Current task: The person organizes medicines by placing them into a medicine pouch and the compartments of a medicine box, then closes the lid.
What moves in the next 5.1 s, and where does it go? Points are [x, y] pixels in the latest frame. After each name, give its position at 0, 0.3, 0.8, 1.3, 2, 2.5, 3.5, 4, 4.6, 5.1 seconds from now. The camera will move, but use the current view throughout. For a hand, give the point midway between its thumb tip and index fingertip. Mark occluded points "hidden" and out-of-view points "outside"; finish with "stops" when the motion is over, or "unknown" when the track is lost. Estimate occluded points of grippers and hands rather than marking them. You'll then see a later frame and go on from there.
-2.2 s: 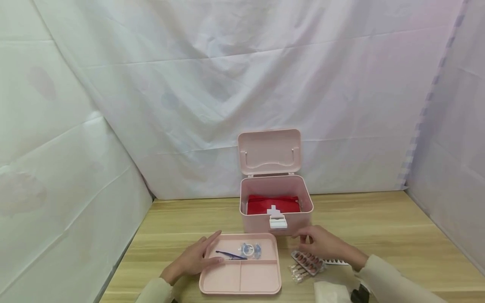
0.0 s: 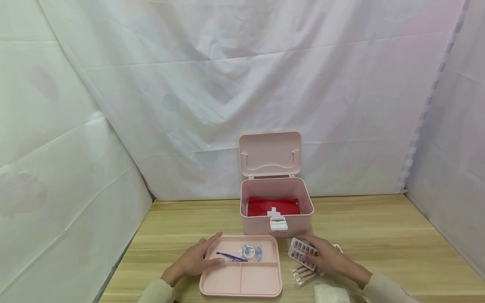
blister pack of capsules: [304, 253] [306, 251] [291, 258] [254, 271] [226, 277] [221, 279] [218, 281] [218, 282] [221, 282] [223, 282]
right hand: [299, 248] [300, 244] [285, 252] [245, 268] [213, 273] [209, 276] [209, 280] [211, 282] [216, 282] [230, 284]

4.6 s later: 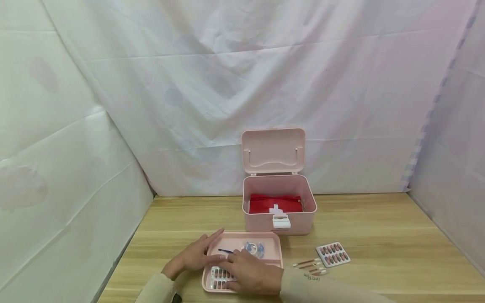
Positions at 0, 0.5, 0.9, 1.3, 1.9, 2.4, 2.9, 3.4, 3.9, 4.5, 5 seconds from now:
right hand: [218, 279] [232, 281] [258, 274] [279, 261] [312, 243] [327, 242] [331, 248] stops

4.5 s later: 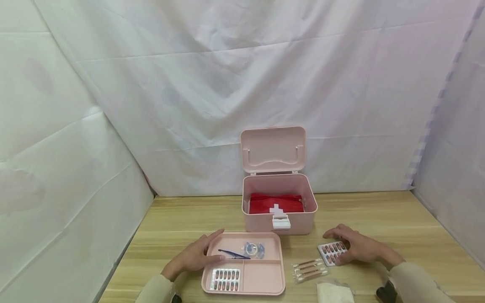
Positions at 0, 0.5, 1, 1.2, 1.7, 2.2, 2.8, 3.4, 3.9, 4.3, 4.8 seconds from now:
blister pack of capsules: [334, 253] [335, 249] [335, 247] [334, 242] [333, 240] [323, 241] [301, 251] [269, 263] [247, 266] [232, 270] [226, 275]
right hand: [333, 251] [333, 248] [331, 247] [330, 243] [329, 238] [319, 236] [295, 245] [259, 261] [236, 265] [219, 270] [214, 274]

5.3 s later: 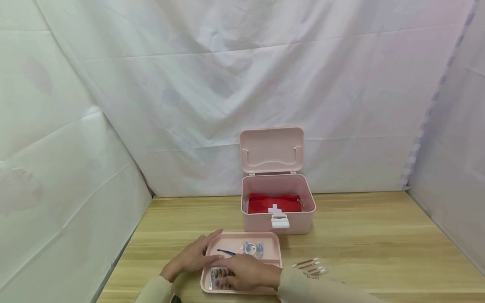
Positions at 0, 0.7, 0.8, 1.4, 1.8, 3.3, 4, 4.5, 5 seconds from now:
right hand: [213, 278] [216, 280] [217, 279] [228, 274] [244, 264] [325, 283] [327, 291] stops

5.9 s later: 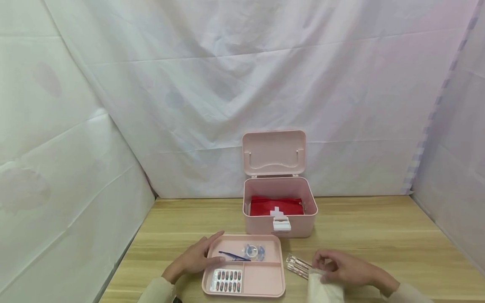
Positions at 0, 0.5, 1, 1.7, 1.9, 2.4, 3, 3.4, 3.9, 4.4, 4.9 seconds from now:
white gauze packet with printed side: [325, 288] [322, 279] [317, 276] [312, 280] [313, 280] [314, 275] [307, 263] [296, 263] [286, 263] [273, 263] [263, 258]
right hand: [319, 277] [317, 263] [316, 258] [311, 266] [310, 270] [311, 267] [310, 257] [300, 255] [286, 252] [276, 253] [265, 254]

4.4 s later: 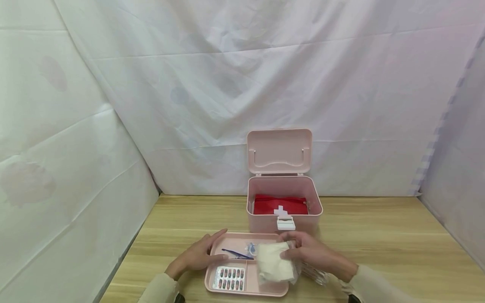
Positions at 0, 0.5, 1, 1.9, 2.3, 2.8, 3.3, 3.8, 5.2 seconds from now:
white gauze packet with printed side: [277, 263] [266, 257] [260, 262] [258, 271] [260, 273] [261, 274] stops
right hand: [279, 252] [268, 253] [263, 267] [263, 291] [266, 293] [269, 295] [274, 280] [290, 265] [299, 265]

